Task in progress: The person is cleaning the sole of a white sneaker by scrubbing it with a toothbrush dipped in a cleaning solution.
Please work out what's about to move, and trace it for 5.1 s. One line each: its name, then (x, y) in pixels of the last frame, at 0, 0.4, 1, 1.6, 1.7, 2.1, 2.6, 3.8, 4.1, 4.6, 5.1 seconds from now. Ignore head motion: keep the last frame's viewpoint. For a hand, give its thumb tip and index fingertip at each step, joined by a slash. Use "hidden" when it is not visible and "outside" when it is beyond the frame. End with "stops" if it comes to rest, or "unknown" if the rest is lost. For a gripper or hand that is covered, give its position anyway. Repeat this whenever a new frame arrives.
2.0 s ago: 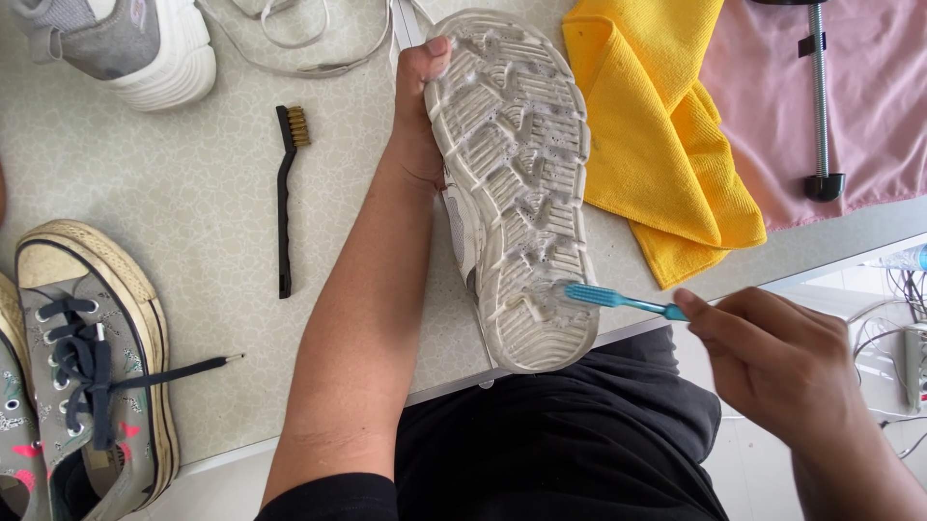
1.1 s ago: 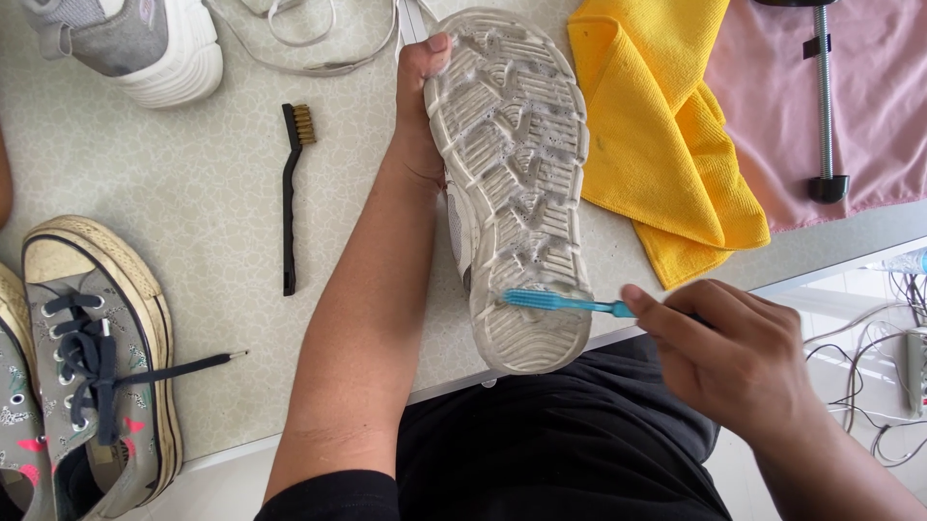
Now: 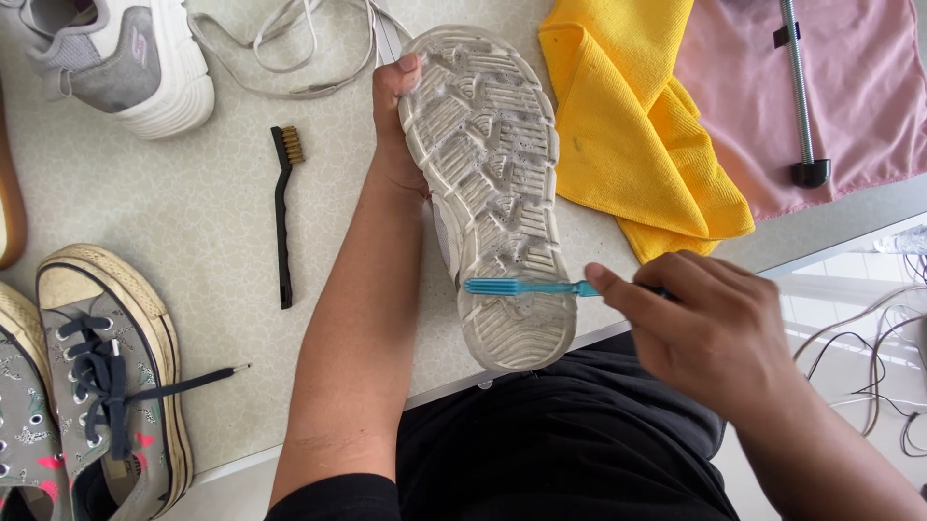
blue toothbrush: (550, 288) (634, 245) (620, 264) (629, 291) (628, 289) (573, 251) (600, 249) (638, 273) (573, 241) (546, 252) (591, 239)
left hand: (420, 50)/(470, 57) (416, 61)/(467, 68) (424, 57)/(448, 72) (407, 58)/(427, 58) (402, 51)/(422, 48) (394, 49)/(424, 46) (399, 59)/(425, 45) (400, 55)/(434, 52) (397, 56)/(426, 57) (399, 57)/(430, 47) (413, 59)/(450, 42)
right hand: (645, 277)/(594, 277) (694, 251)/(675, 237) (657, 278)/(649, 266) (668, 302)/(659, 292) (669, 297)/(657, 289) (622, 259)/(624, 274) (657, 260)/(638, 251) (684, 279)/(685, 291) (641, 239)/(620, 246) (602, 241)/(604, 262) (652, 231)/(641, 240)

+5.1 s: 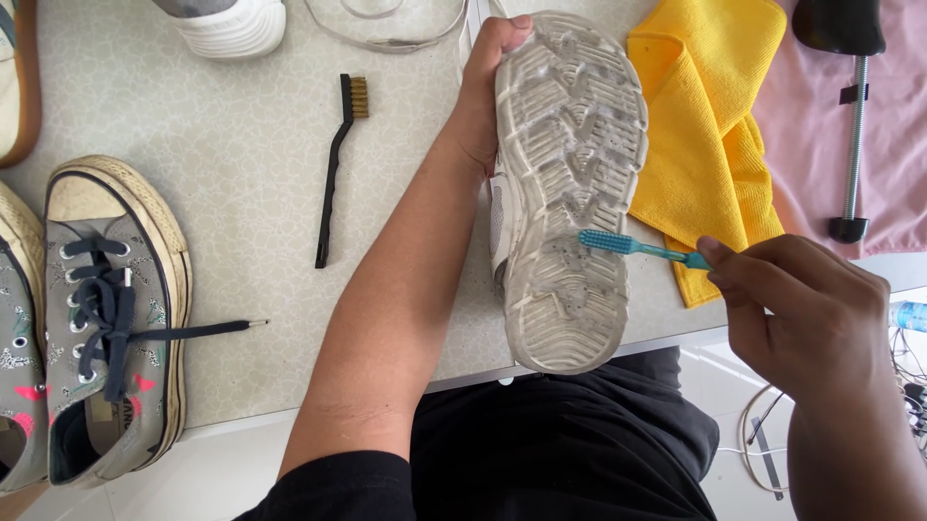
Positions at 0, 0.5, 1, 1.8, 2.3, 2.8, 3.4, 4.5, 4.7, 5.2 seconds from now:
blue toothbrush: (656, 252) (655, 275) (648, 285) (634, 253) (629, 267) (632, 252) (656, 248) (657, 245) (679, 273) (637, 256)
left hand: (515, 33)/(543, 26) (525, 37)/(515, 60) (520, 41)/(518, 55) (523, 35)/(519, 58) (527, 37)/(528, 60) (533, 30)/(545, 55) (527, 31)/(570, 40) (520, 31)/(557, 37) (526, 35)/(570, 35) (523, 35)/(566, 35)
right hand: (724, 255)/(711, 261) (717, 299)/(712, 301) (732, 306)/(705, 303) (713, 277)/(696, 260) (723, 264)/(692, 266) (716, 210)/(691, 221) (746, 191)/(704, 209) (705, 268)/(695, 257) (717, 296)/(713, 286) (697, 268)/(684, 257)

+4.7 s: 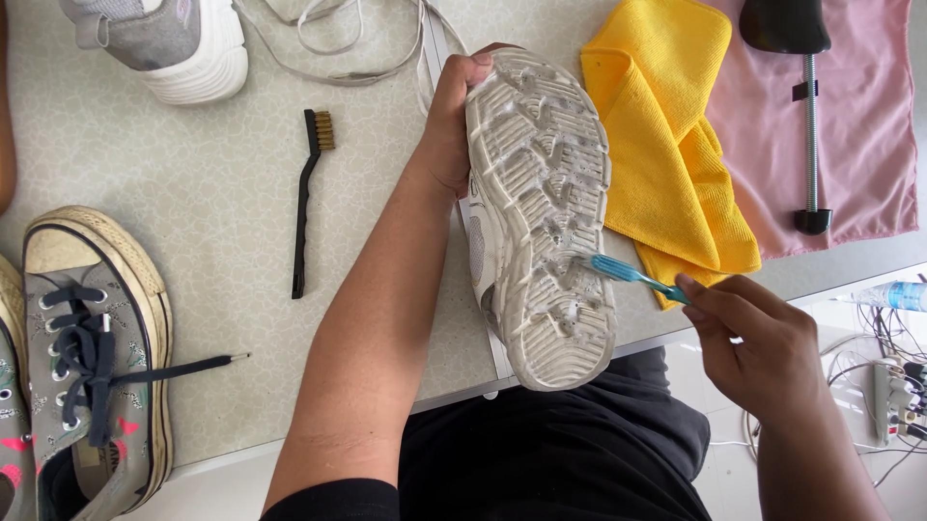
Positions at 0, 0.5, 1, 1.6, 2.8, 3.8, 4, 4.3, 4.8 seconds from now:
white sneaker with dirty treaded sole: (540, 217) (537, 219) (542, 219) (540, 218) (552, 240) (553, 217) stops
blue toothbrush: (649, 282) (604, 270) (612, 261) (592, 226) (606, 235) (613, 209) (612, 212) (620, 183) (636, 181)
left hand: (480, 66)/(523, 63) (478, 66)/(520, 62) (480, 67)/(527, 61) (475, 67)/(523, 60) (489, 127)/(559, 87) (521, 119)/(563, 89) stops
right hand: (686, 302)/(681, 293) (662, 278)/(648, 268) (667, 269)/(668, 271) (656, 248)/(639, 233) (670, 249)/(654, 232) (680, 219)/(657, 204) (674, 210)/(665, 216) (693, 181)/(667, 170) (708, 184)/(676, 169)

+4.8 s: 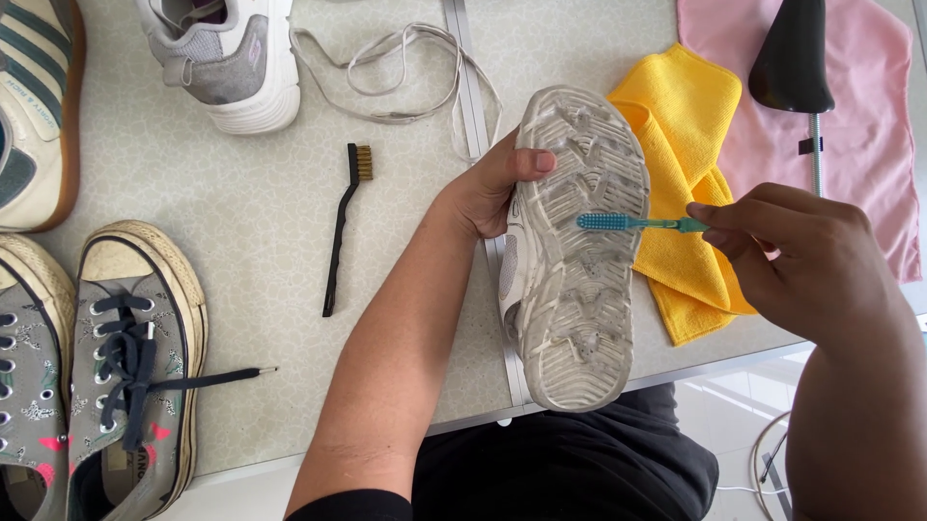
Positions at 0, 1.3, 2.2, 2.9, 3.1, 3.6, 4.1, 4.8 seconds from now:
white sneaker with dirty treaded sole: (575, 249) (574, 252) (570, 255) (560, 253) (552, 246) stops
blue toothbrush: (655, 223) (621, 217) (643, 204) (622, 196) (620, 196) (606, 183) (610, 179) (593, 175)
left hand: (553, 165)/(591, 140) (551, 161)/(585, 142) (553, 164)/(587, 146) (515, 108)/(583, 121) (500, 93)/(574, 114) (507, 110)/(565, 117) (510, 117)/(559, 127) (509, 115)/(559, 126)
right hand: (722, 230)/(693, 214) (702, 210)/(672, 200) (698, 226)/(685, 208) (684, 221)/(670, 209) (683, 223)/(670, 208) (668, 197)/(656, 186) (672, 191)/(663, 179) (659, 179)/(641, 169)

